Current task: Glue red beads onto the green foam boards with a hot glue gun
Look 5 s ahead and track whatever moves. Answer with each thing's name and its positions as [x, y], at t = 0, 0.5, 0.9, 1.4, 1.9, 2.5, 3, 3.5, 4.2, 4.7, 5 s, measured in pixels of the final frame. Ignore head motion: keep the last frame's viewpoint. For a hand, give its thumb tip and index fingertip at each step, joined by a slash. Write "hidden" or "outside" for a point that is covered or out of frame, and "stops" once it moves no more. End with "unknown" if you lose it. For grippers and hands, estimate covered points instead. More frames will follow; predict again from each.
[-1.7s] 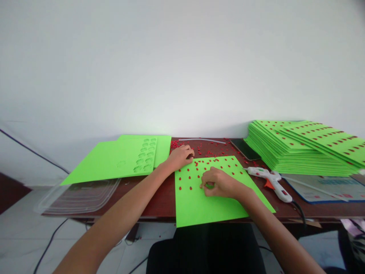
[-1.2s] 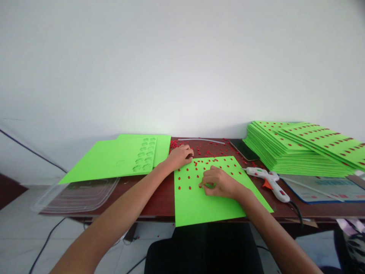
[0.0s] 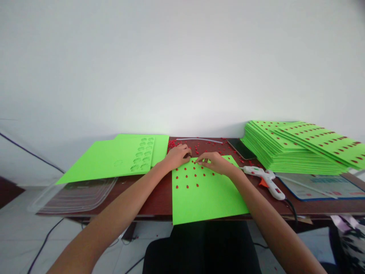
small red bead: hidden hidden [199, 163] [199, 162] [209, 168] [206, 182] stops
right hand: [200, 163]/[197, 163] [200, 163]/[198, 163] [200, 162]/[200, 163] [200, 165]/[199, 164] [213, 170]/[211, 169] [209, 185]/[206, 184] [210, 184]/[208, 186] [209, 185]/[211, 189] [209, 185]/[215, 191] [216, 177]/[216, 181] [259, 178]/[270, 178]

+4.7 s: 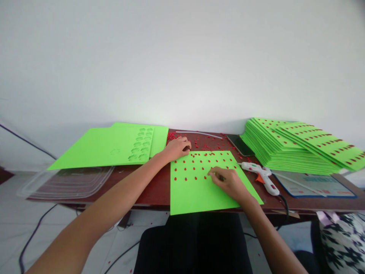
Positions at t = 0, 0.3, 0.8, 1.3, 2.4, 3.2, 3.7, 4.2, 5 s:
white hot glue gun: [261, 173] [262, 173] [267, 174] [245, 175] [241, 176] [239, 175] [251, 176] stops
left hand: [189, 150]/[190, 149] [189, 150]/[190, 149] [189, 150]/[190, 149] [189, 150]/[190, 149] [188, 149]/[191, 149] [188, 150]/[190, 149] [188, 149]/[191, 149] [188, 149]/[191, 149] [187, 151]/[200, 154]
right hand: [215, 172]/[214, 175] [257, 174]/[267, 175] [254, 179]/[259, 180] [238, 181]/[239, 186] [235, 183]/[241, 189] [233, 182]/[236, 183] [245, 184]/[249, 188] [243, 183]/[245, 187] [245, 184]/[246, 186]

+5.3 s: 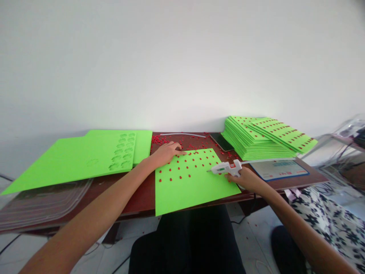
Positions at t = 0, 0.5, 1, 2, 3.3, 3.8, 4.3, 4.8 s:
white hot glue gun: [230, 170] [238, 169] [238, 170] [239, 170] [247, 170] [247, 170] [245, 168] [252, 166]
right hand: [226, 176]/[227, 176] [232, 175]/[234, 178] [233, 176]/[234, 177] [233, 176]/[234, 176] [240, 176]/[244, 179] [241, 176]/[242, 178] [238, 174]/[241, 176] [247, 167]/[261, 180]

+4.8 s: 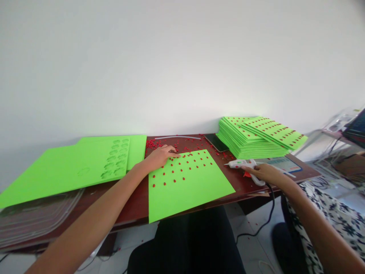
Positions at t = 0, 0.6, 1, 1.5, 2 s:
right hand: [242, 167]/[256, 178] [194, 153]/[187, 149] [189, 151]/[185, 153] [185, 160]/[184, 158] [188, 162]/[186, 161]

